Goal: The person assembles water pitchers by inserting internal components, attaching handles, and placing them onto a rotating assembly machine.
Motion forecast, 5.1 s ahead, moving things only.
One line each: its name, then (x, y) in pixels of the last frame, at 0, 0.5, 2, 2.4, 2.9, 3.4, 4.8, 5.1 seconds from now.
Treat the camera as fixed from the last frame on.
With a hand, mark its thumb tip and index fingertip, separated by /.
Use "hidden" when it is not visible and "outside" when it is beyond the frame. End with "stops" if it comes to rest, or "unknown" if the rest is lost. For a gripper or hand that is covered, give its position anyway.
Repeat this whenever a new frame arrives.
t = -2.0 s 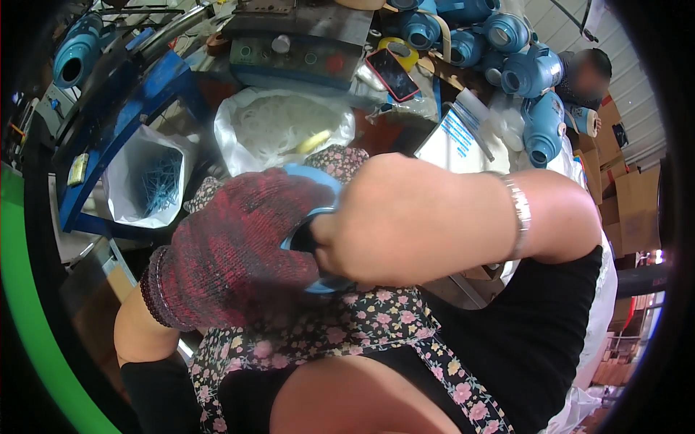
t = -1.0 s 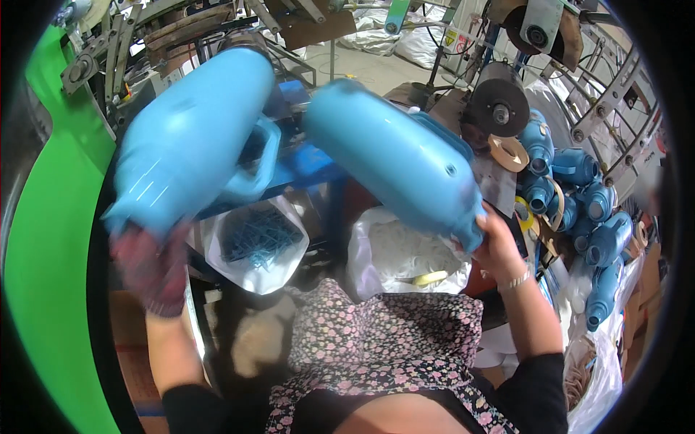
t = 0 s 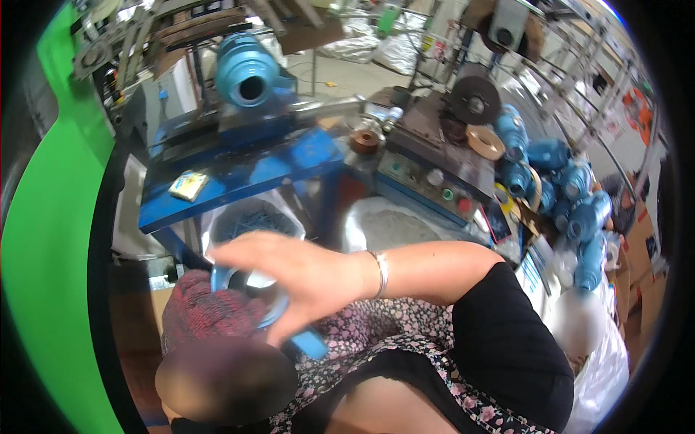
blue plastic pitcher: (252, 295) (463, 238) (487, 114) (487, 114) (487, 114) (487, 114) (472, 121) (494, 264)
cream curved pitcher handle: hidden hidden hidden hidden hidden hidden (570, 260) (544, 193)
left hand: (253, 326)/(244, 303) (286, 304)/(274, 278) (336, 278)/(334, 267) (345, 275)/(340, 266) (378, 293)/(372, 282) (415, 303)/(409, 285) (433, 152)/(438, 141) (453, 286)/(459, 239)
right hand: (286, 350)/(214, 249) (509, 305)/(487, 288) (481, 229)/(478, 227) (601, 323)/(597, 332) (569, 340)/(569, 339) (567, 299)/(568, 293) (549, 294)/(540, 307) (528, 225)/(523, 243)

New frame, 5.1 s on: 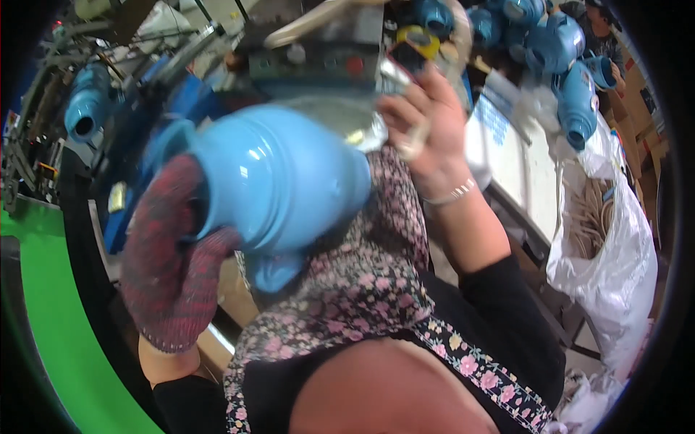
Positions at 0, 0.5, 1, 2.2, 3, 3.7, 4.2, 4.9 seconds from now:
blue plastic pitcher: (87, 101) (87, 101) (87, 101) (87, 101) (87, 101) (87, 101) (87, 101) (36, 133)
blue plastic pitcher: (271, 182) (267, 228) (302, 233) (285, 201) (256, 214) (471, 104) (617, 122) (607, 154)
cream curved pitcher handle: (434, 9) (294, 81) (237, 93) (219, 92) (235, 86) (481, 43) hidden hidden
left hand: (226, 236)/(191, 172) (247, 257)/(241, 221) (203, 203)/(192, 182) (212, 181)/(220, 159) (181, 186)/(195, 164) (209, 179)/(212, 169) (239, 203)/(236, 190) (96, 135)/(89, 130)
right hand: (428, 65)/(429, 97) (308, 130)/(312, 136) (303, 138)/(302, 139) (322, 166)/(292, 91) (266, 124)/(261, 130) (558, 131)/(537, 103) (626, 162)/(618, 159) (409, 167)/(407, 155)

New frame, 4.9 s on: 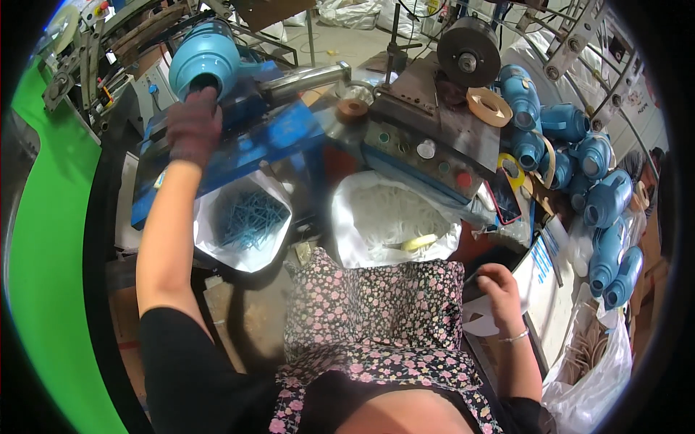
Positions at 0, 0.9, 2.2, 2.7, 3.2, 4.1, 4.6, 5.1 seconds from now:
blue plastic pitcher: (205, 61) (474, 228) (502, 87) (476, 114) stops
blue plastic pitcher: hidden (174, 349) (174, 349) (160, 347) (150, 321) (321, 289) (263, 294) (257, 292)
left hand: (215, 108)/(209, 98) (251, 316)/(234, 286) (265, 363)/(261, 355) (191, 361)/(182, 360) (146, 347)/(142, 346) (300, 292)/(295, 275) (262, 327)/(251, 321) (231, 318)/(228, 315)
right hand: (481, 280)/(482, 271) (518, 299)/(513, 273) (505, 86)/(488, 79) (532, 123)/(511, 123) (477, 245)/(471, 239) (366, 334)/(363, 327) (494, 305)/(491, 307) (490, 300)/(488, 303)

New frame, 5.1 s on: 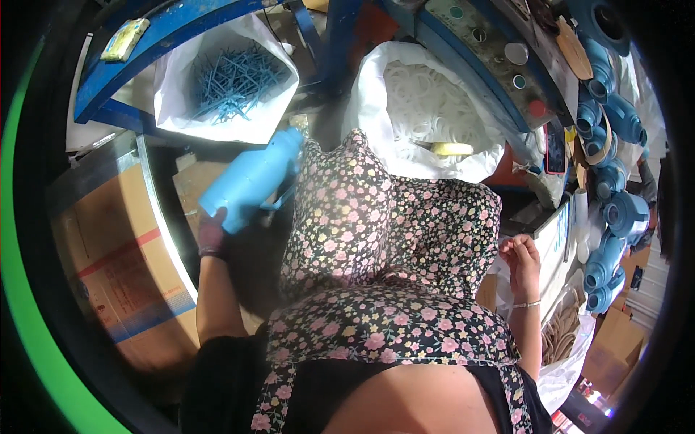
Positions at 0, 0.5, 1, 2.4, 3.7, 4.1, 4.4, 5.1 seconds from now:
blue plastic pitcher: (252, 179) (366, 168) (358, 125) (404, 143) (297, 226) (287, 225) (298, 219) (301, 221)
yellow-handled knife: (446, 149) (446, 149) (446, 149) (446, 149) (435, 144) (451, 131) (469, 128) (470, 169)
barcode sticker: hidden hidden (556, 205) (388, 136) hidden hidden hidden hidden
left hand: (222, 210)/(220, 206) (290, 257)/(303, 228) (294, 178)/(290, 127) (384, 250)/(380, 216) (225, 260)/(217, 222) (225, 249)/(207, 212) (234, 228)/(224, 185) (245, 229)/(228, 185)
right hand: (518, 240)/(514, 242) (362, 250)/(362, 228) (550, 204)/(557, 199) (455, 149)/(447, 157) (449, 156)/(447, 143) (460, 140)/(456, 133) (468, 144)/(467, 121) (486, 193)/(475, 161)

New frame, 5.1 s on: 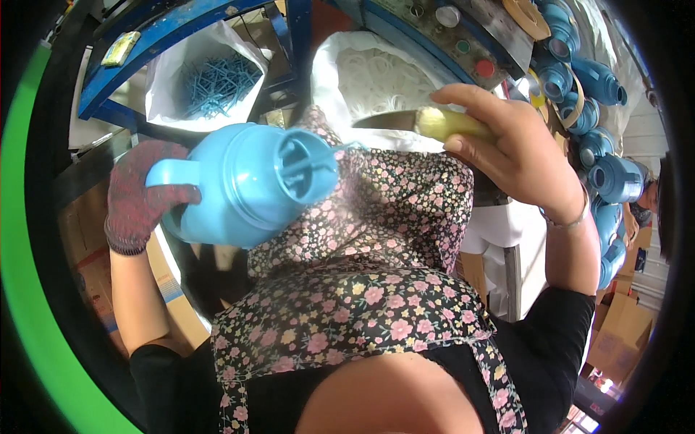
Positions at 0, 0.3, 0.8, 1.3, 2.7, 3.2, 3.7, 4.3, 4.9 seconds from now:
blue plastic pitcher: (244, 184) (248, 125) (233, 81) (193, 61) (447, 233) (470, 229) (452, 273) outside hidden
yellow-handled knife: (426, 122) (383, 204) (337, 125) (420, 83) (419, 107) stops
translucent white sealing ring: hidden hidden hidden hidden (498, 239) (467, 231) hidden hidden hidden
left hand: (191, 200)/(175, 156) (212, 192)/(206, 163) (188, 139)/(174, 104) (149, 114)/(133, 91) (399, 276)/(489, 200) (448, 268)/(492, 243) (426, 301)/(440, 283) (144, 159)/(143, 135) (199, 208)/(200, 197)
right hand: (443, 141)/(428, 108) (407, 212)/(387, 196) (388, 137)/(364, 116) (431, 95)/(430, 74) (537, 217)/(522, 198) (489, 266)/(493, 250) (475, 287)/(477, 271) outside unknown

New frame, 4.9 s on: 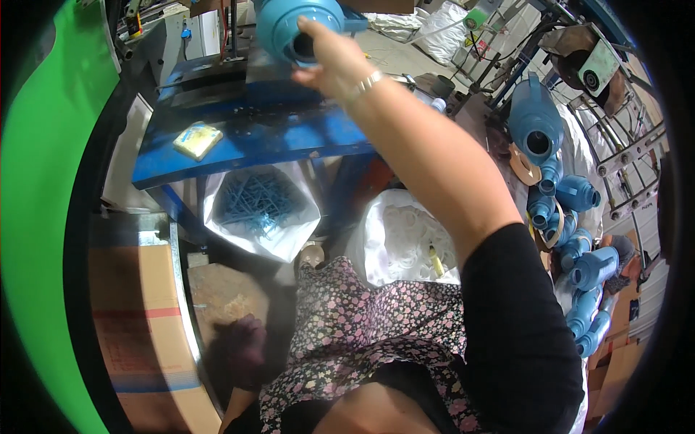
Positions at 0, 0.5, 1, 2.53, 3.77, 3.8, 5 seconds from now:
blue plastic pitcher: (299, 27) hidden hidden hidden hidden hidden (271, 25)
left hand: (260, 338)/(262, 329) (245, 299)/(244, 289) (270, 232)/(260, 210) (259, 211)/(248, 205) (247, 196)/(232, 191) (244, 196)/(226, 196) (271, 288)/(269, 287)
right hand: (312, 35)/(324, 51) (333, 100)/(335, 100) (473, 311)/(486, 288) (474, 308)/(486, 294) (475, 307)/(486, 293) (476, 307)/(486, 292) (466, 309)/(478, 293)

